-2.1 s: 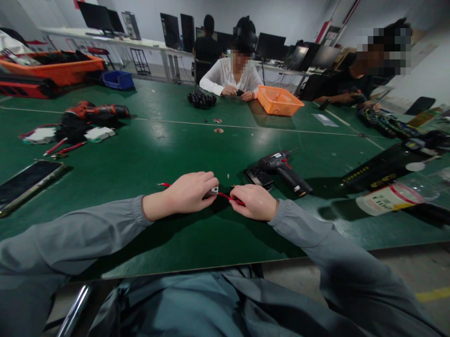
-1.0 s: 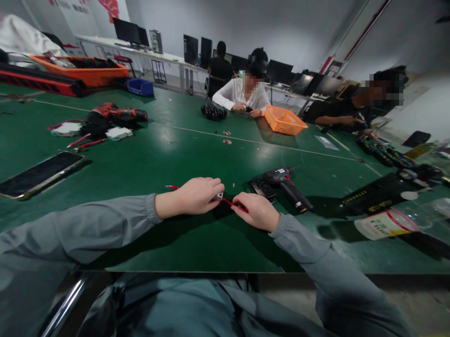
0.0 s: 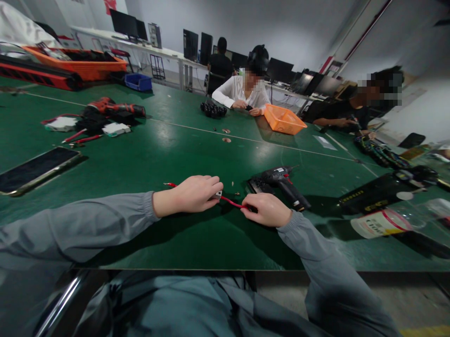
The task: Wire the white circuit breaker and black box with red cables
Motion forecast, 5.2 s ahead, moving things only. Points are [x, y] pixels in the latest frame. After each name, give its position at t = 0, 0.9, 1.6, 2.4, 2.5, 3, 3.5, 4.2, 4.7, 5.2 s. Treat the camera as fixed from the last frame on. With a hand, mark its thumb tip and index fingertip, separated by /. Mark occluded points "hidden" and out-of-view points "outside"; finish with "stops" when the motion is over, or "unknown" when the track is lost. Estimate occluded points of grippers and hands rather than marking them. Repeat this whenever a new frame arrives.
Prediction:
short red cable: [235, 204] [234, 203] [234, 203] [234, 203] [234, 203] [233, 202] [232, 194] stops
black cordless drill: [281, 183] [281, 183] [280, 180] [312, 157] [315, 157] [283, 194] [268, 190] [257, 186] hidden hidden
left hand: [217, 199]/[217, 193] [216, 196]/[218, 188] [216, 196]/[213, 188] [215, 197]/[211, 189] [215, 197]/[211, 189] [216, 197]/[211, 189] [215, 194]/[211, 186] [217, 193]/[209, 190] stops
right hand: [243, 209]/[244, 210] [240, 198]/[240, 198] [278, 188]/[290, 187] [302, 159]/[294, 163] [309, 148]/[298, 153] [283, 184]/[257, 196] [269, 172]/[250, 194] stops

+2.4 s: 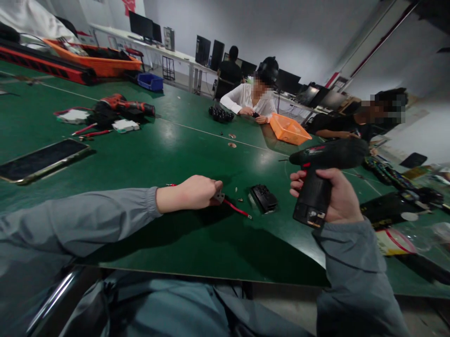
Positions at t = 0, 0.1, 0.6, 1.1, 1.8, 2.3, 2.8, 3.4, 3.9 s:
short red cable: [238, 210] [238, 209] [237, 208] [236, 200] stops
black cordless drill: [322, 171] [328, 172] [308, 211] [293, 206] hidden hidden hidden hidden hidden
right hand: [310, 171]/[301, 175] [320, 163]/[309, 166] [298, 197]/[269, 207] [283, 184]/[261, 203] [282, 183]/[262, 201] [283, 182]/[262, 201] [281, 182]/[262, 200] [290, 182]/[263, 196] unknown

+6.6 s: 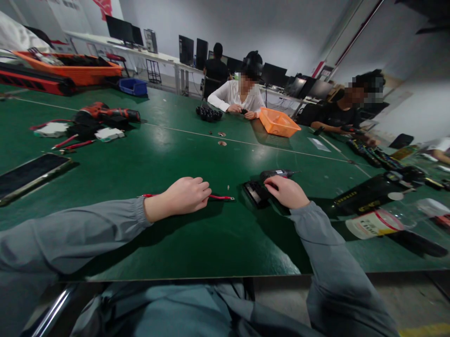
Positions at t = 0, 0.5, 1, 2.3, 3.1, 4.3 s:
black box: [257, 193] [257, 193] [256, 188] [258, 197] [249, 203] [246, 202]
right hand: [268, 185]/[265, 184] [267, 184]/[265, 182] [259, 187]/[255, 181] [258, 193]/[256, 193] [249, 197]/[246, 199] [246, 199]/[244, 200]

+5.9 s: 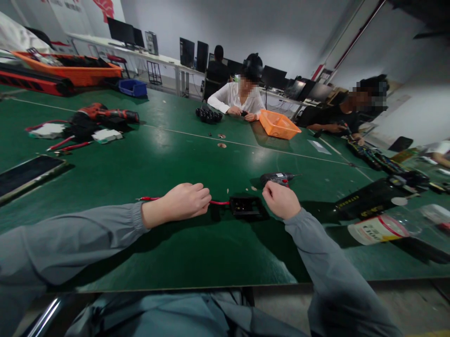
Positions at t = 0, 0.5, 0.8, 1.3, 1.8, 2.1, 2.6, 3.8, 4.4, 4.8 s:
left hand: [209, 203]/[203, 202] [210, 201]/[203, 201] [209, 200]/[203, 200] [211, 203]/[204, 201] [211, 204]/[205, 203] [211, 204]/[205, 203] [210, 202]/[206, 201] [171, 196]/[181, 183] [177, 203]/[186, 184] [191, 202]/[196, 185]
right hand: [265, 188]/[267, 195] [258, 187]/[256, 194] stops

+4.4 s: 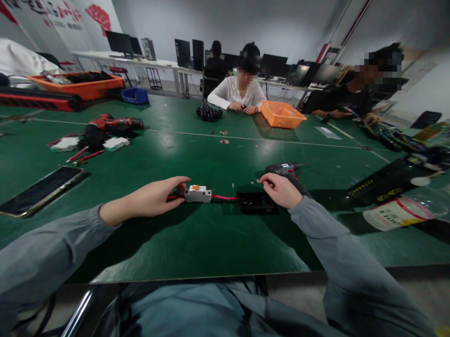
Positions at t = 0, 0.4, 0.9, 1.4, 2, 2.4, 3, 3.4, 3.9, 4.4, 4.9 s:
white circuit breaker: [198, 195] [198, 193] [202, 195] [190, 192] stops
short red cable: [224, 198] [224, 198] [224, 198] [231, 198] [233, 197] stops
left hand: [184, 201]/[191, 182] [197, 198]/[201, 182] [206, 198]/[211, 189] [227, 200]/[219, 200] [222, 197]/[219, 200] stops
right hand: [265, 183]/[260, 184] [263, 183]/[259, 184] [265, 183]/[260, 184] [266, 180]/[260, 181] [256, 188]/[254, 181] [250, 194]/[246, 192] [248, 197]/[246, 196] stops

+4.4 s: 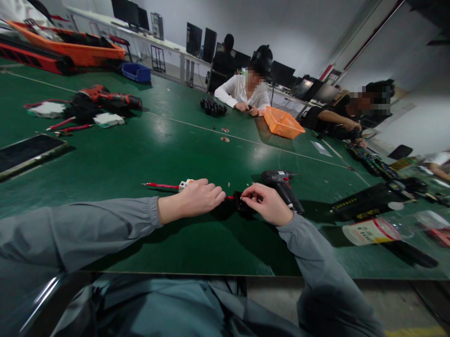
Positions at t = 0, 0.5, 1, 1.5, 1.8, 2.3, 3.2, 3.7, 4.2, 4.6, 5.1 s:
black cordless drill: [281, 183] [281, 183] [281, 183] [281, 184] [282, 184] [286, 186] [308, 203] [306, 202] stops
right hand: [243, 198]/[243, 198] [242, 197]/[241, 199] [270, 181]/[271, 183] [273, 191]/[285, 193] [277, 191]/[284, 196] unknown

